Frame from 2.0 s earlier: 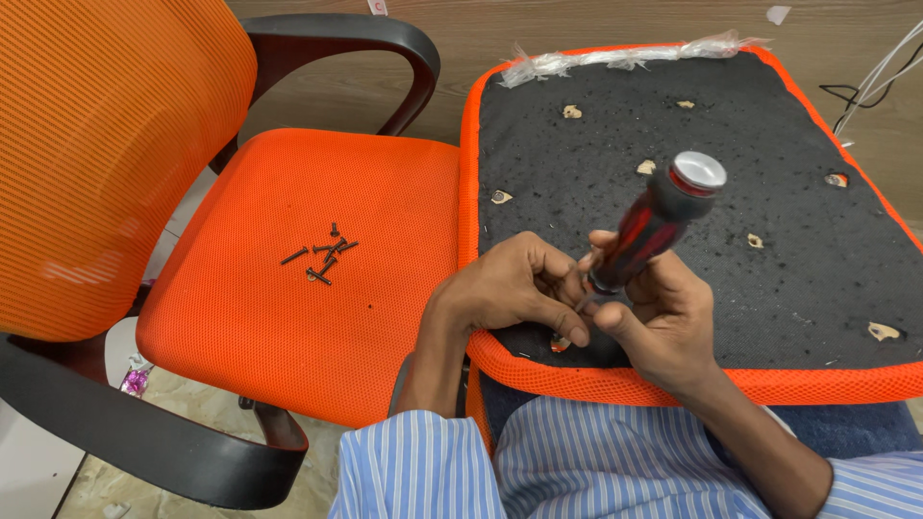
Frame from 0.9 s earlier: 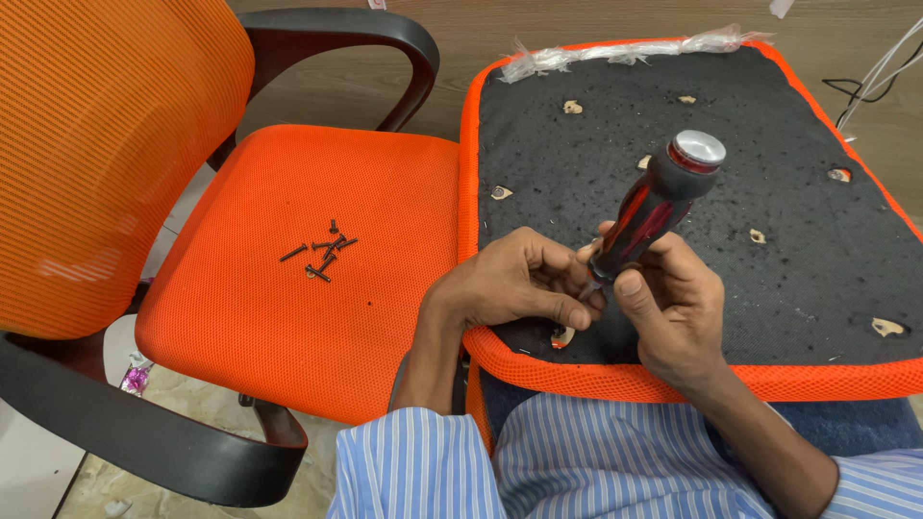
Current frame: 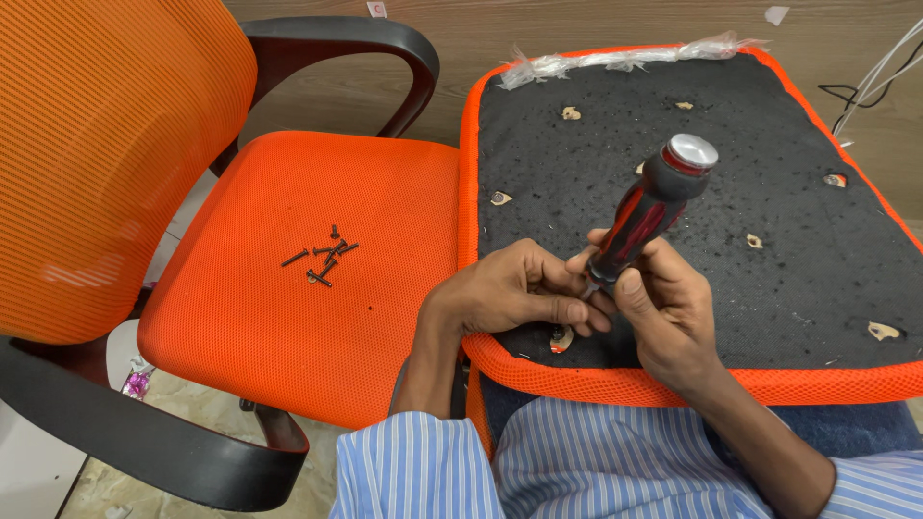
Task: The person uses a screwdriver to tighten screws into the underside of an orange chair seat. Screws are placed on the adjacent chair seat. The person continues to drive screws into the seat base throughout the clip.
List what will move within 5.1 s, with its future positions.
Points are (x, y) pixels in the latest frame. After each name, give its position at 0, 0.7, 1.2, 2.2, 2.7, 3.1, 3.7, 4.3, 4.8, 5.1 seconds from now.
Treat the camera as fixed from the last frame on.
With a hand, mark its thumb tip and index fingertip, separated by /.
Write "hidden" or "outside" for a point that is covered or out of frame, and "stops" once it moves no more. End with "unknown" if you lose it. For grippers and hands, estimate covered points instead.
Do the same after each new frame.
red and black screwdriver: (637, 226) (637, 221) (655, 239) (648, 216) (649, 232) (643, 226) (631, 233) (609, 247) (632, 236) (633, 227)
left hand: (584, 315)/(593, 315) (586, 318)/(600, 309) (587, 335)/(580, 316) (585, 323)/(604, 308) (583, 332)/(574, 313) (581, 342)/(569, 332) (574, 340)/(590, 324) (570, 332)/(565, 313) (577, 330)/(585, 313) (579, 310)/(589, 297)
right hand: (628, 277)/(598, 245) (630, 274)/(596, 238) (613, 299)/(605, 255) (634, 272)/(609, 230) (617, 300)/(629, 247) (625, 279)/(596, 240) (620, 289)/(596, 245) (590, 314)/(592, 265) (612, 297)/(575, 263) (623, 288)/(584, 244)

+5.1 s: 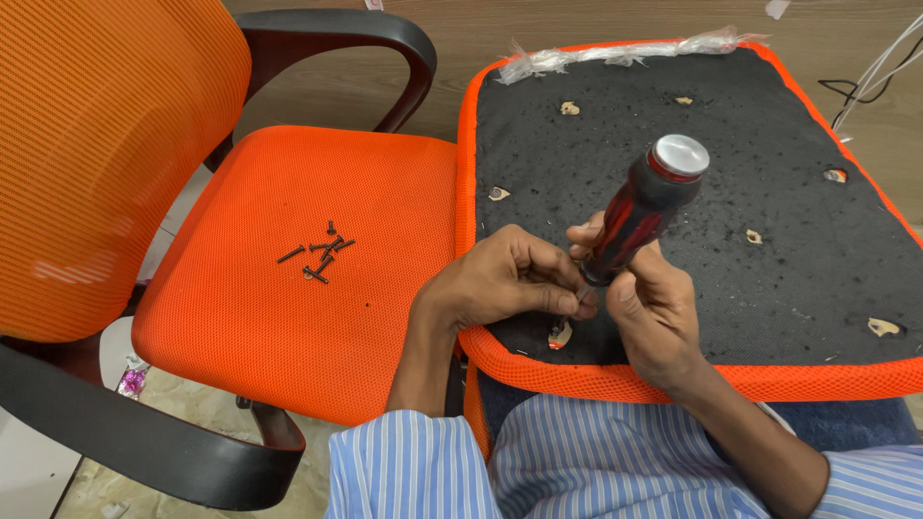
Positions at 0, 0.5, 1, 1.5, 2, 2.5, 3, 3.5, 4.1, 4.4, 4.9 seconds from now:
red and black screwdriver: (630, 223) (640, 219) (634, 225) (638, 243) (635, 230) (627, 248) (631, 236) (636, 229) (647, 221) (652, 227) (638, 229)
left hand: (576, 308)/(587, 294) (576, 314)/(590, 293) (579, 320)/(585, 300) (580, 320)/(597, 311) (578, 324)/(588, 303) (577, 330)/(586, 315) (573, 325)/(588, 305) (579, 322)/(595, 308) (577, 316)/(592, 305) (577, 322)/(591, 303) (577, 325)/(584, 305)
right hand: (621, 284)/(581, 241) (614, 282)/(604, 229) (590, 296)/(604, 243) (610, 295)/(593, 242) (601, 287)/(607, 232) (591, 303)/(603, 240) (605, 303)/(603, 235) (623, 277)/(597, 231) (627, 268)/(603, 219) (607, 300)/(611, 232) (621, 286)/(594, 237)

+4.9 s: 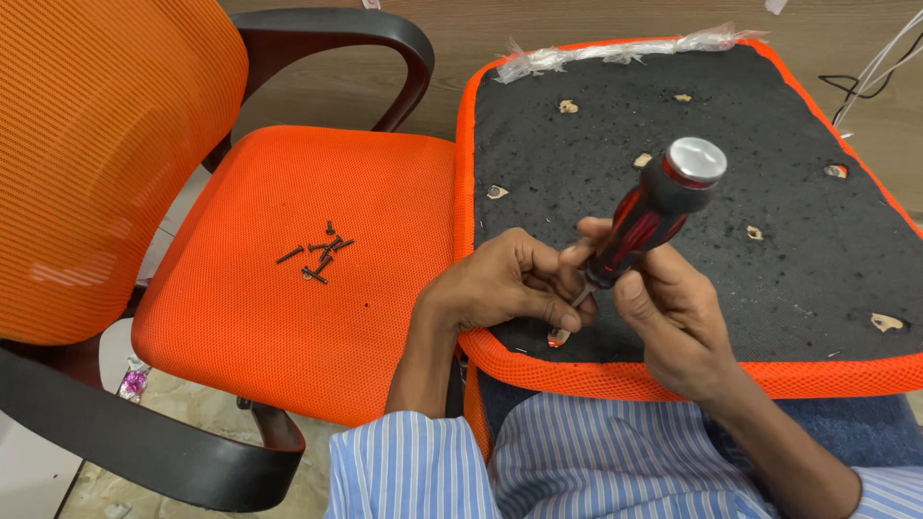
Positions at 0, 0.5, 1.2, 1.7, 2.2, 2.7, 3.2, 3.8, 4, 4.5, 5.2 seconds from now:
red and black screwdriver: (639, 228) (637, 251) (641, 240) (635, 238) (619, 245) (616, 257) (618, 237) (617, 225) (641, 239) (613, 234) (608, 238)
left hand: (578, 324)/(585, 303) (576, 334)/(595, 312) (576, 328)/(595, 320) (570, 319)/(583, 318) (570, 336)/(588, 323) (572, 339)/(583, 324) (575, 332)/(585, 325) (568, 325)/(591, 312) (573, 330)/(585, 319) (574, 333)/(556, 311) (570, 331)/(577, 323)
right hand: (622, 285)/(595, 235) (614, 300)/(596, 252) (592, 299)/(613, 232) (616, 281)/(587, 222) (604, 295)/(596, 234) (584, 314)/(602, 252) (569, 330)/(594, 237) (607, 278)/(583, 223) (577, 311)/(594, 226) (601, 299)/(587, 238) (611, 294)/(580, 258)

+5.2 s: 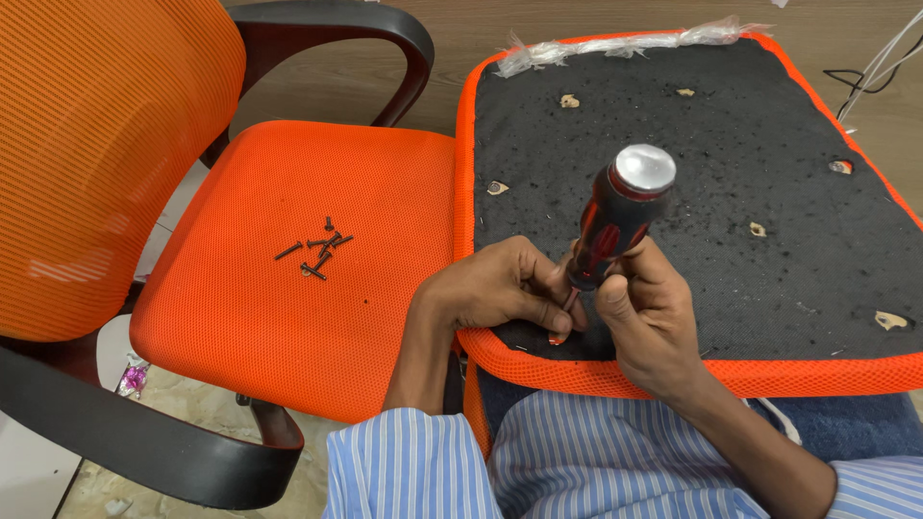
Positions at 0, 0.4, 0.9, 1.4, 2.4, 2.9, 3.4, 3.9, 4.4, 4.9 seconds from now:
red and black screwdriver: (607, 235) (624, 224) (587, 230) (628, 216) (657, 234) (458, 253) (348, 270) (353, 271) (355, 268) (365, 259)
black screw: hidden hidden hidden hidden (507, 243) (333, 246) (246, 244) (260, 243) (270, 239) (278, 230)
left hand: (569, 329)/(576, 321) (572, 332)/(579, 318) (575, 325)/(568, 321) (572, 340)/(584, 320) (519, 255)/(532, 231) (363, 250)/(369, 232) (262, 241)/(258, 215) (276, 244)/(270, 220) (267, 242)/(248, 216) (281, 232)/(272, 208)
right hand: (611, 292)/(579, 256) (582, 291)/(588, 253) (580, 298)/(580, 248) (582, 284)/(602, 239) (583, 249)/(599, 195) (460, 274)/(461, 238) (359, 307)/(361, 256) (367, 309)/(362, 264) (368, 305)/(362, 257) (379, 295)/(378, 250)

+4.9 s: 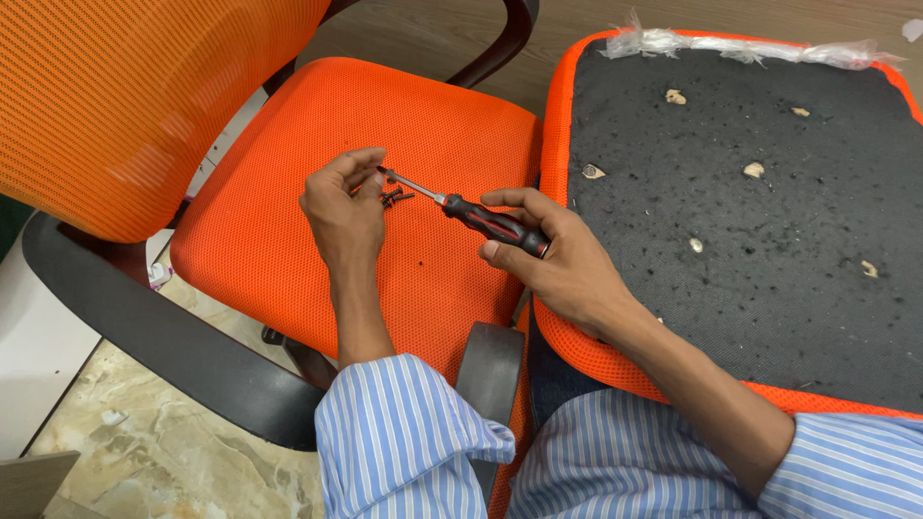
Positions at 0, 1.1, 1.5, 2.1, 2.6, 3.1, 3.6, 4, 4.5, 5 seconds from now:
red and black screwdriver: (476, 216) (656, 193) (707, 186) (706, 181) (768, 172) (814, 215) (830, 216) (831, 224) (838, 230) (898, 226)
orange seat cushion with black underside: (773, 219) (773, 219) (801, 223) (797, 219) (771, 203) (808, 207) (809, 216) (795, 220) (797, 225) (780, 228)
black screw: (384, 172) (393, 239) stops
left hand: (380, 174)/(378, 148) (594, 150)/(575, 87) (612, 140)/(549, 150) (610, 151)/(576, 169) (603, 204)/(564, 210) (757, 298)/(692, 293) (740, 346)/(703, 379) (630, 185)/(586, 155) (601, 191)/(530, 187) (577, 232)/(501, 205)
right hand: (486, 255)/(487, 210) (658, 211)/(687, 193) (702, 207)/(730, 192) (708, 203)/(731, 185) (780, 194)/(806, 177) (816, 234)/(848, 215) (831, 234)/(869, 217) (831, 239)/(868, 223) (839, 244)/(872, 230) outside

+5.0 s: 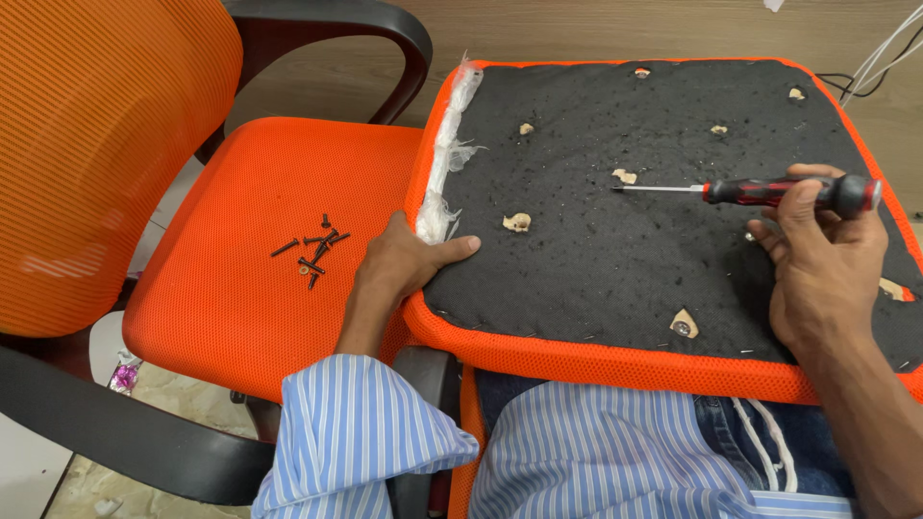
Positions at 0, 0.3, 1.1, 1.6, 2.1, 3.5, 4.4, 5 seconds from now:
red and black screwdriver: (750, 192) (779, 193) (859, 266) (854, 270) (856, 253) (847, 266) (813, 246) (834, 251)
orange seat cushion with black underside: (658, 209) (660, 214) (676, 216) stops
left hand: (477, 244)/(413, 229) (481, 253)/(405, 241) (722, 353)/(717, 321) (726, 348)/(718, 338) (722, 340)/(709, 337) (697, 322)/(708, 325) (700, 340)/(700, 331) (706, 343)/(708, 330)
right hand: (803, 187)/(801, 180) (866, 177)/(826, 185) outside/(878, 253) outside/(885, 230) (883, 246)/(886, 192) (807, 305)/(809, 247) (764, 278)/(752, 271) (790, 278)/(818, 225)

